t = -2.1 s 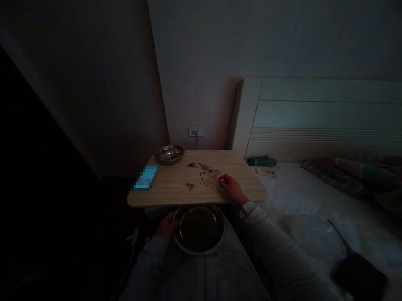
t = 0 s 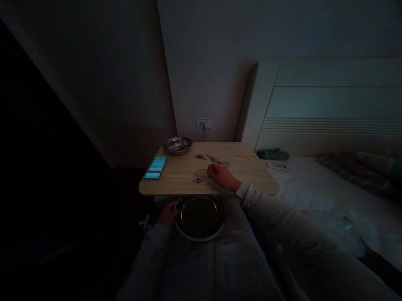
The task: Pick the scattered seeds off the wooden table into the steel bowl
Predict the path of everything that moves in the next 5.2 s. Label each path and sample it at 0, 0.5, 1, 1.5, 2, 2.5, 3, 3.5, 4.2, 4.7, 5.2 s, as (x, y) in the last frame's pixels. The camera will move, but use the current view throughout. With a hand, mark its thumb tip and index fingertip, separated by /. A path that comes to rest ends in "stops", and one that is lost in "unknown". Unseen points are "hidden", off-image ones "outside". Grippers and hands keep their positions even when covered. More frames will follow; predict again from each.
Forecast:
steel bowl filled with seeds: (200, 217) (199, 218) (197, 218) (196, 218) (191, 218) (184, 216) (185, 217) (186, 218) (200, 219) stops
clear plastic scraper: (201, 175) (203, 181) (201, 184) (201, 185) (198, 181) (193, 179) (188, 180) (180, 189) (212, 172) (208, 176) (207, 179)
small pile of seeds: (197, 179) (198, 179) (198, 179) (198, 179) (197, 180) (193, 181) (187, 182) (193, 180) (201, 178) stops
left hand: (180, 208)/(181, 204) (179, 210)/(180, 206) (176, 210)/(178, 206) (176, 211)/(177, 207) (171, 211)/(173, 206) (165, 209)/(165, 204) unknown
right hand: (208, 173)/(206, 173) (207, 182)/(206, 181) (205, 187)/(204, 184) (205, 186)/(204, 183) (202, 182)/(203, 182) (200, 180)/(200, 177) (196, 179)/(194, 177) (190, 190)/(184, 189) (219, 171)/(216, 170) (214, 175)/(211, 173) (213, 176)/(210, 175)

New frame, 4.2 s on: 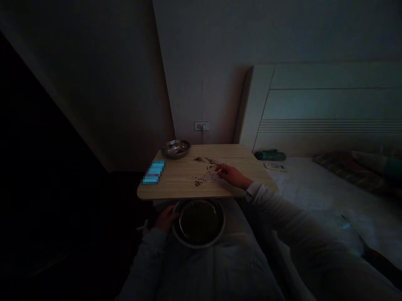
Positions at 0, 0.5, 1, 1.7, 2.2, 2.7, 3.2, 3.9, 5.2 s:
clear plastic scraper: (211, 175) (207, 179) (205, 182) (205, 185) (204, 186) (208, 189) (206, 186) (208, 183) (203, 184)
right hand: (218, 174)/(215, 172) (213, 177)/(209, 176) (212, 179)/(209, 178) (212, 182)/(209, 181) (212, 183)/(208, 182) (217, 186)/(213, 185) (212, 183)/(209, 182) (215, 180)/(212, 179) (210, 182)/(207, 180)

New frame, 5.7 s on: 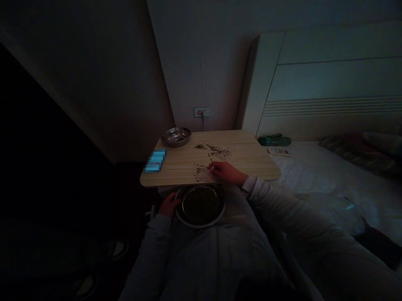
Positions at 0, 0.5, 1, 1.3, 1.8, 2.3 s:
clear plastic scraper: (203, 174) (203, 175) (202, 175) (206, 173) (196, 173) (192, 172)
right hand: (211, 171)/(207, 170) (211, 172)/(208, 171) (210, 173)/(206, 172) (212, 171)/(210, 170) (204, 171)/(201, 170) (200, 168)/(197, 168)

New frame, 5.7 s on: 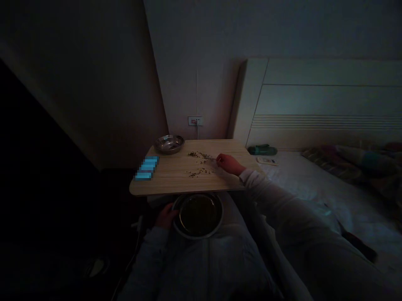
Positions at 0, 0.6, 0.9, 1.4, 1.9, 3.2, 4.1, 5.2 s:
clear plastic scraper: (212, 164) (209, 173) (200, 173) (202, 157) (198, 160) (206, 169) (206, 171) (218, 174)
right hand: (218, 163)/(216, 163) (212, 175)/(211, 180) (202, 172)/(202, 177) (207, 157)/(205, 158) (205, 160)/(202, 160) (210, 166)/(209, 168) (213, 171)/(213, 171) (225, 175)/(223, 175)

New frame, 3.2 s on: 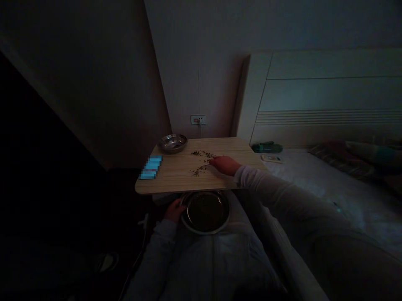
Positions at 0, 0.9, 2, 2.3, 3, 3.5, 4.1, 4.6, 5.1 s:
clear plastic scraper: (209, 167) (209, 169) (222, 172) (213, 173) (208, 178) (205, 183) (202, 190) (203, 193) (209, 166)
right hand: (213, 165)/(212, 166) (216, 169)/(216, 169) (228, 174)/(227, 173) (220, 172)/(219, 171) (216, 180)/(213, 178) (214, 185)/(211, 183) (212, 196)/(208, 193) (212, 196)/(208, 194) (214, 163)/(212, 163)

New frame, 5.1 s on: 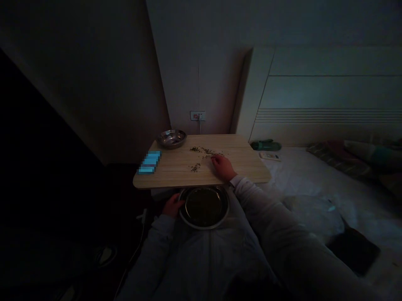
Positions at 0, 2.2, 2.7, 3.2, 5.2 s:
clear plastic scraper: (208, 162) (211, 171) (207, 178) (209, 168) (200, 168)
right hand: (212, 159)/(210, 159) (218, 167)/(215, 169) (213, 173)/(210, 176) (215, 164)/(211, 165) (205, 163)/(202, 165)

